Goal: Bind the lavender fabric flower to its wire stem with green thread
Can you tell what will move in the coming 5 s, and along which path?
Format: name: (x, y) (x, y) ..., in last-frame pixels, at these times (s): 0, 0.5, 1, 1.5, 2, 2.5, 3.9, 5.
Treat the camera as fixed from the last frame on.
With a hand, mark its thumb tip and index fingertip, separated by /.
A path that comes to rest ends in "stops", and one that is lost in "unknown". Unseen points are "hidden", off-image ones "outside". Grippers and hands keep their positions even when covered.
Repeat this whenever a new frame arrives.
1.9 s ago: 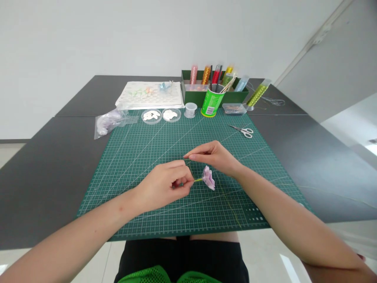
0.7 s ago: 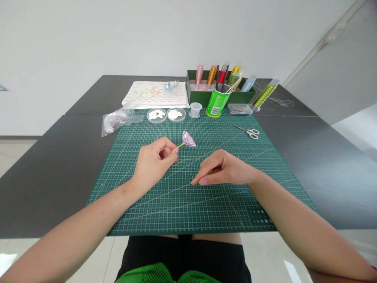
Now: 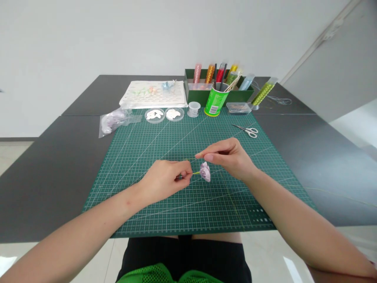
lavender fabric flower on wire stem: (204, 171) (213, 184) (198, 150) (185, 137) (214, 115) (223, 86) (200, 53) (253, 169)
thin green thread: (194, 163) (193, 157) (220, 178) (177, 168) (197, 136) (210, 169) (189, 102) (258, 114)
left hand: (186, 176)/(186, 180) (194, 184)/(193, 189) (184, 158)/(181, 163) (171, 148)/(174, 148) (185, 131)/(188, 136) (190, 111)/(194, 118) (172, 82)/(170, 108) (212, 170)/(207, 182)
right hand: (201, 158)/(197, 157) (199, 147)/(190, 147) (190, 156)/(186, 160) (187, 184)/(175, 184) (199, 125)/(200, 143) (225, 105)/(199, 85) (208, 116)/(198, 118) (288, 75)/(260, 99)

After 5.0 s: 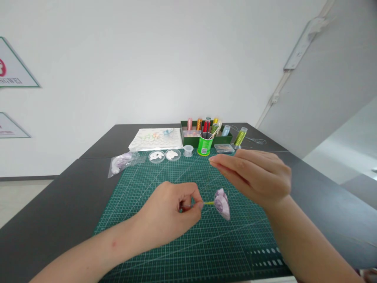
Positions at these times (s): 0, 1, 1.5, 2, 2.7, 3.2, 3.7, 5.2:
lavender fabric flower on wire stem: (221, 204) (190, 162) (180, 148) (192, 159) (217, 195) (233, 220) (216, 195) (207, 179)
thin green thread: (207, 175) (180, 177) (175, 185) (192, 195) (212, 180) (204, 178) (190, 178) (202, 192)
left hand: (197, 205)/(194, 214) (165, 171)/(164, 185) (158, 159)/(159, 170) (171, 167)/(171, 177) (192, 199)/(192, 207) (199, 218)/(198, 230) (179, 198)/(180, 214) (183, 185)/(183, 195)
right hand: (214, 161)/(208, 167) (190, 177)/(191, 185) (190, 201)/(188, 205) (224, 225)/(203, 214) (232, 180)/(220, 174) (207, 161)/(206, 163) (198, 169)/(191, 172) (218, 193)/(207, 196)

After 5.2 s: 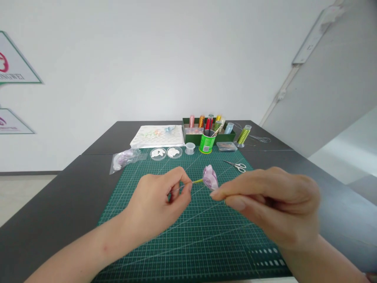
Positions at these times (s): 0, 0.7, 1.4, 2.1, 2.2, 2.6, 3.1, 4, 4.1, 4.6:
lavender fabric flower on wire stem: (210, 178) (223, 201) (194, 153) (149, 132) (164, 137) (186, 151) (179, 141) (186, 149) (186, 149) (184, 144)
thin green thread: (205, 193) (195, 172) (176, 178) (170, 184) (175, 184) (181, 182) (183, 173) (173, 171) (175, 171) (179, 168)
left hand: (184, 184)/(185, 194) (190, 202)/(191, 215) (172, 163)/(174, 172) (135, 150)/(138, 165) (142, 151)/(144, 164) (169, 162)/(165, 172) (165, 153)/(160, 164) (168, 160)/(167, 170) (167, 160)/(167, 170) (164, 157)/(166, 166)
right hand: (222, 194)/(211, 197) (197, 163)/(191, 161) (180, 190)/(173, 192) (201, 163)/(200, 162) (205, 161)/(203, 159) (183, 174)/(167, 163) (187, 159)/(190, 169) (179, 176)/(169, 172) (180, 175)/(175, 172) (188, 183)/(182, 179)

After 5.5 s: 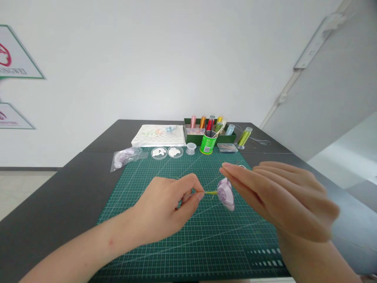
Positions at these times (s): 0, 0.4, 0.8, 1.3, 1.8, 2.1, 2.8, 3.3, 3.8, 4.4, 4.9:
lavender fabric flower on wire stem: (225, 193) (235, 210) (227, 194) (190, 145) (194, 148) (212, 174) (232, 197) (202, 158) (194, 149) (195, 151) (198, 153)
thin green thread: (214, 179) (210, 181) (198, 175) (183, 169) (186, 188) (204, 189) (204, 173) (192, 186) (185, 182) (184, 182) (195, 192)
left hand: (197, 195)/(198, 203) (201, 207)/(199, 218) (191, 194)/(189, 208) (165, 157)/(166, 167) (171, 158)/(173, 161) (189, 176)/(189, 182) (199, 199)/(201, 210) (174, 171)/(176, 183) (171, 162)/(172, 169) (173, 162)/(176, 168) (174, 164)/(177, 170)
right hand: (230, 176)/(224, 170) (213, 165)/(212, 168) (200, 164)/(198, 166) (193, 175)/(187, 173) (204, 208)/(195, 204) (223, 198)/(209, 201) (208, 157)/(199, 157) (196, 170)/(193, 178) (195, 194)/(187, 193) (192, 189)/(187, 194) (196, 155)/(196, 153)

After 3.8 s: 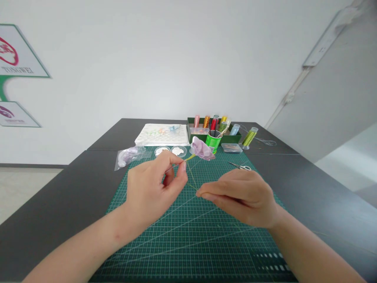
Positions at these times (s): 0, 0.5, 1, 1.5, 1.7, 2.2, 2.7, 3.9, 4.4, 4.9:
lavender fabric flower on wire stem: (201, 149) (203, 152) (207, 154) (206, 154) (204, 151) (227, 191) (234, 197) (211, 161) (231, 199) (245, 210)
thin green thread: (193, 183) (191, 183) (200, 193) (194, 184) (194, 174) (215, 178) (206, 179) (200, 195) (218, 188) (211, 185)
left hand: (178, 163)/(179, 170) (180, 163)/(183, 169) (181, 165)/(185, 171) (183, 166)/(186, 171) (182, 163)/(184, 168) (200, 192)/(200, 202) (200, 199)/(199, 214) (188, 172)/(186, 180) (205, 197)/(203, 205) (205, 207)/(211, 219)
right hand: (204, 196)/(195, 195) (200, 190)/(194, 196) (202, 155)/(201, 152) (199, 176)/(191, 182) (204, 186)/(194, 183) (224, 170)/(218, 171) (206, 166)/(205, 169) (219, 222)/(210, 229) (234, 187)/(226, 185) (206, 170)/(205, 173)

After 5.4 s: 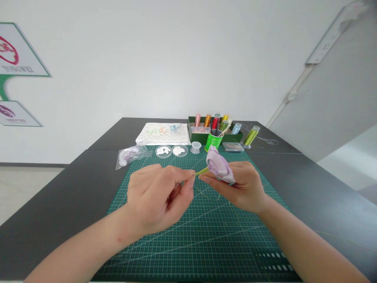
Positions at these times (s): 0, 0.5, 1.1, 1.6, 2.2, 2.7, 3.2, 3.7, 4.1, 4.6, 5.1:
lavender fabric flower on wire stem: (219, 166) (208, 151) (226, 175) (246, 208) (221, 173) (205, 153) (225, 176) (249, 209) (249, 203) (214, 161) (212, 158)
thin green thread: (201, 186) (197, 183) (221, 190) (226, 189) (200, 183) (195, 187) (225, 192) (235, 190) (217, 187) (195, 185) (207, 193)
left hand: (186, 175)/(193, 179) (181, 163)/(183, 169) (202, 182)/(202, 189) (217, 209)/(213, 211) (190, 183)/(191, 187) (178, 165)/(181, 169) (203, 183)/(202, 190) (220, 209)/(217, 212) (213, 204)/(215, 215) (187, 173)/(189, 176) (189, 168)/(189, 174)
right hand: (204, 178)/(205, 183) (216, 203)/(207, 202) (269, 226)/(232, 197) (234, 177)/(228, 180) (204, 180)/(205, 189) (210, 207)/(200, 205) (262, 219)/(232, 202) (240, 180)/(234, 184) (217, 174)/(214, 174) (204, 191)/(201, 197) (228, 214)/(216, 213)

